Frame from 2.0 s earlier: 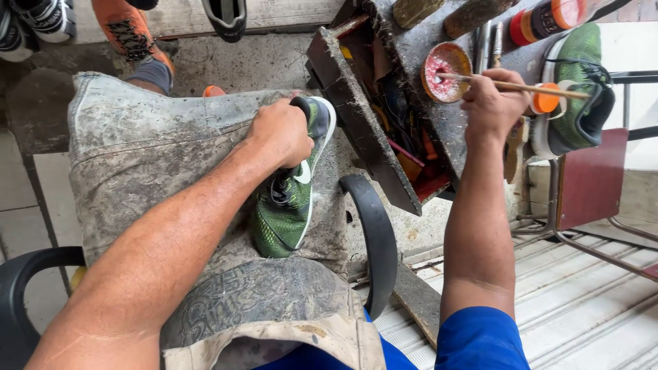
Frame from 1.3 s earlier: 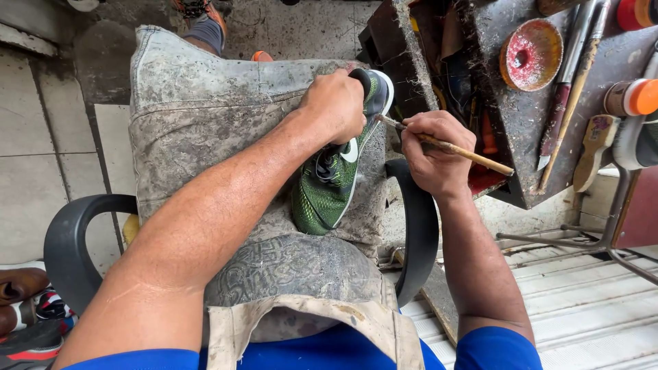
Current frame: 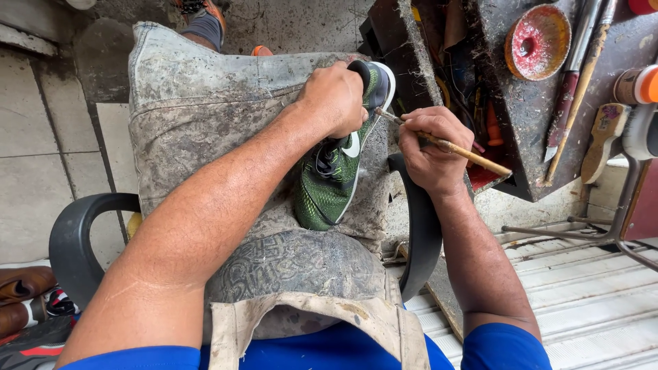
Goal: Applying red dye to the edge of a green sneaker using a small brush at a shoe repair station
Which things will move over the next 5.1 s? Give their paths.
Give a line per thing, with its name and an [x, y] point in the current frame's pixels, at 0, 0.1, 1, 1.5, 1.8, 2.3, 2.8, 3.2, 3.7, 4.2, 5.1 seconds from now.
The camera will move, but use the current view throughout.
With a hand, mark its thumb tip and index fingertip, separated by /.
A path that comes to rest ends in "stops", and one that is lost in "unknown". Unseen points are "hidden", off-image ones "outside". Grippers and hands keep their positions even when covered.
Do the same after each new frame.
small wooden-handled paintbrush: [444, 143] [441, 142] [420, 154] [443, 146] [623, 98] [621, 45] [523, 136] [445, 143] [449, 147] [442, 134] [410, 167]
left hand: [370, 113]/[348, 87] [369, 113]/[348, 87] [364, 115]/[343, 77] [370, 119]/[346, 95] [388, 144]/[343, 122] [355, 133]/[339, 107] [348, 129]/[347, 106] [349, 132]/[349, 96] [350, 131]/[348, 102] [346, 137]/[350, 117] [347, 134]/[347, 117]
right hand: [405, 120]/[407, 127] [403, 122]/[405, 127] [385, 131]/[388, 134] [393, 141]/[394, 145] [559, 81]/[562, 78] [569, 41]/[574, 38] [463, 126]/[480, 126] [397, 128]/[401, 133] [397, 130]/[399, 135] [394, 127]/[396, 131] [375, 148]/[376, 154]

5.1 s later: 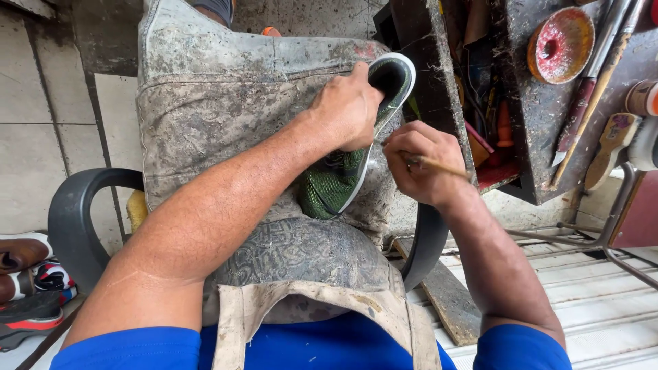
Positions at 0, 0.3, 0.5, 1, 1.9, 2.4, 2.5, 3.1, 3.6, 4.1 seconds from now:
small wooden-handled paintbrush: [427, 161] [441, 152] [430, 165] [644, 58] [602, 108] [450, 146] [456, 145] [467, 137] [444, 144] [449, 153]
left hand: [364, 123]/[365, 106] [364, 128]/[367, 95] [369, 123]/[368, 90] [361, 132]/[354, 107] [361, 130]/[362, 99] [355, 132]/[363, 99] [354, 131]/[364, 101] [357, 133]/[365, 101] [358, 132]/[368, 95] [358, 135]/[369, 96]
right hand: [393, 140]/[394, 145] [399, 141]/[398, 147] [395, 158]/[398, 163] [603, 46]/[609, 42] [571, 97]/[581, 101] [404, 136]/[407, 135] [408, 132]/[413, 133] [420, 118]/[424, 126] [393, 143]/[398, 145] [397, 139]/[401, 141]

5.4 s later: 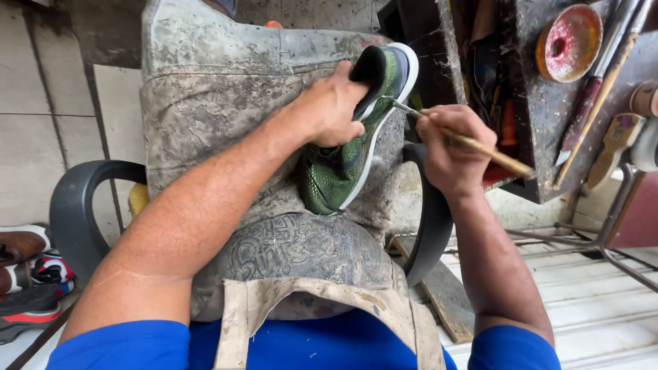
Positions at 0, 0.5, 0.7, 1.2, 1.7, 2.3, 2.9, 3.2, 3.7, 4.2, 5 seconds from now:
small wooden-handled paintbrush: [463, 140] [456, 146] [507, 147] [648, 57] [649, 74] [471, 175] [438, 169] [429, 177] [401, 182] [407, 204] outside
left hand: [361, 129]/[373, 80] [364, 129]/[368, 91] [366, 130]/[373, 71] [366, 147]/[347, 74] [358, 144]/[340, 79] [358, 142]/[346, 78] [358, 142]/[350, 81] [359, 141]/[351, 81] [364, 142]/[359, 90] [363, 146]/[359, 90] [358, 165]/[341, 93]
right hand: [427, 112]/[438, 119] [406, 138]/[414, 143] [444, 136]/[447, 144] [608, 46]/[612, 45] [621, 58]/[637, 63] [416, 161]/[426, 161] [388, 161]/[396, 166] [392, 157]/[398, 163] [375, 168]/[382, 176] [384, 158]/[381, 173] [636, 75]/[654, 76]

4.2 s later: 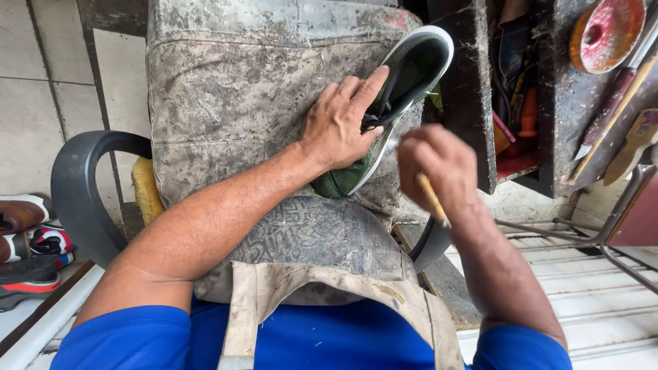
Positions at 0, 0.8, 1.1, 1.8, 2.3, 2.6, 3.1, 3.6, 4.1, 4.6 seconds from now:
small wooden-handled paintbrush: [427, 190] outside outside outside [634, 128] [459, 184] [443, 185] [437, 189] [431, 195] [459, 177]
left hand: [380, 128]/[381, 67] [374, 147]/[361, 70] [374, 146]/[360, 72] [368, 146]/[356, 76] [368, 140]/[365, 72] [367, 142]/[360, 75] [369, 140]/[361, 76] [373, 139]/[366, 78] [374, 140]/[382, 82] [375, 140]/[381, 75]
right hand: [406, 141]/[402, 157] outside [652, 39]/outside outside [605, 122]/[630, 124] [420, 174]/[419, 182] [405, 172]/[404, 183] [404, 170]/[401, 178] [404, 168]/[397, 177] [415, 161]/[416, 166]

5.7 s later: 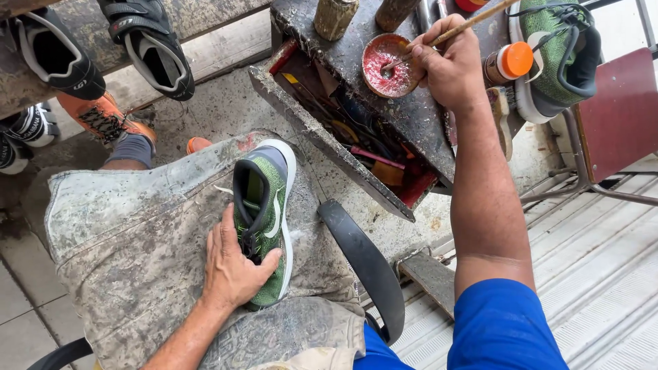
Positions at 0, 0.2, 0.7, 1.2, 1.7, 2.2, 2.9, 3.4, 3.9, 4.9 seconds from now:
green sneaker with white sole: [262, 221] [263, 222] [263, 225] [260, 222] [265, 220] [266, 217] [267, 219] [257, 224] [228, 247] [229, 247]
small wooden-handled paintbrush: [450, 34] [440, 36] [455, 40] [412, 127] [317, 273] [312, 267] [304, 266] [421, 179] [414, 126] [414, 126]
dark brown bottle: [396, 11] [396, 11] [396, 11] [396, 11] [396, 11] [396, 11] [396, 11] [396, 11] [396, 11] [453, 45]
left hand: [276, 254]/[227, 204] [275, 253]/[227, 204] [269, 250]/[227, 204] [261, 249]/[226, 207] [270, 243]/[225, 208] [273, 242]/[229, 206] [276, 244]/[235, 206] [256, 250]/[222, 201] [227, 271]/[196, 218] [228, 267]/[199, 218]
right hand: [414, 50]/[432, 38] [414, 48]/[431, 35] [418, 41]/[430, 42] [428, 135]/[416, 132] [276, 276]/[282, 278] [268, 270]/[274, 274] [269, 264]/[269, 275] [390, 191]/[400, 178] [439, 93]/[458, 74] [457, 55]/[447, 27]

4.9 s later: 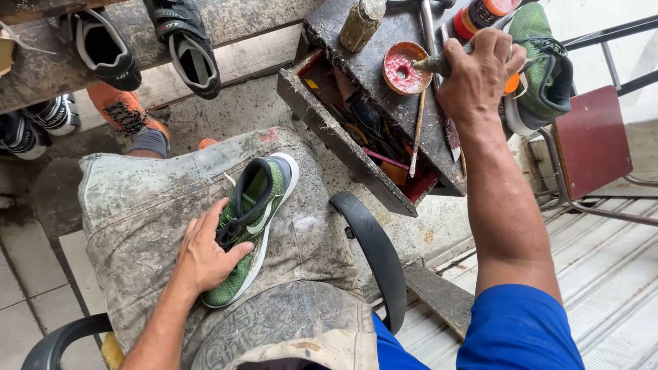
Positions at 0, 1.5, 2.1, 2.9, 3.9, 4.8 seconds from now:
green sneaker with white sole: [250, 228] [250, 228] [246, 226] [273, 139] [286, 138] [292, 150]
small wooden-handled paintbrush: [418, 128] [418, 128] [418, 128] [468, 146] [472, 62] [360, 171]
dark brown bottle: [458, 59] [452, 63] [412, 6] hidden [398, 24] hidden
left hand: [248, 245]/[224, 200] [248, 247]/[225, 200] [251, 259]/[215, 207] [281, 166]/[234, 139] [294, 165]/[252, 141] [298, 165]/[259, 141]
right hand: [459, 69]/[452, 46] [446, 84]/[455, 52] [392, 21]/[416, 1] [442, 160]/[458, 160] [451, 59]/[462, 58] [320, 186]/[325, 183]

